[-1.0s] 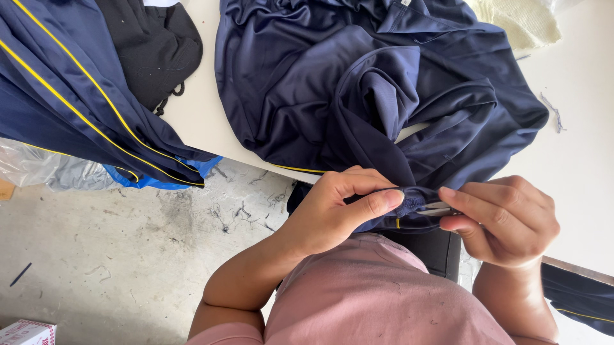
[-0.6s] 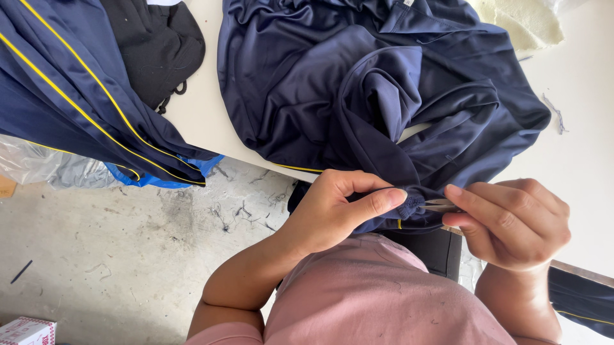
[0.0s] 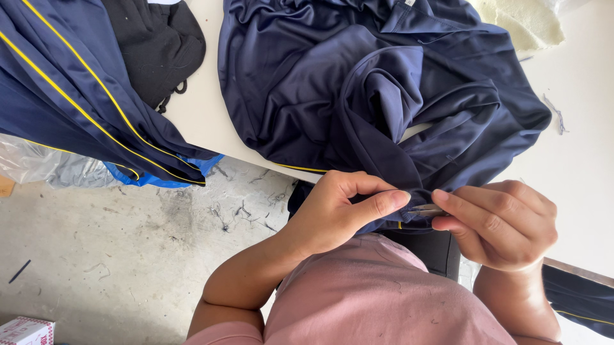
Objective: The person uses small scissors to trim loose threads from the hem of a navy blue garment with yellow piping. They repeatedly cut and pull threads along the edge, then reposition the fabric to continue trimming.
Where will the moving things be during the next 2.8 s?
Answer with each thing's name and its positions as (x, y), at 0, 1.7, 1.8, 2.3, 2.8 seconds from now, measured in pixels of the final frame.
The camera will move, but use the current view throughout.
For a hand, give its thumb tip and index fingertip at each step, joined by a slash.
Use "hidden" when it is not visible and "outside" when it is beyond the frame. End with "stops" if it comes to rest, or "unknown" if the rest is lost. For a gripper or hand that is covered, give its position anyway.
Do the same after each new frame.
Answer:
small metal thread scissors: (430, 210) hidden hidden hidden (524, 161)
left hand: (399, 201)/(408, 201) (395, 183)/(396, 189) (399, 182)/(400, 188) (255, 153)/(266, 144) (231, 179)/(228, 147)
right hand: (424, 212)/(441, 190) (600, 169)/(613, 163) (593, 170)/(608, 161) (484, 164)/(475, 160) (497, 148)/(506, 130)

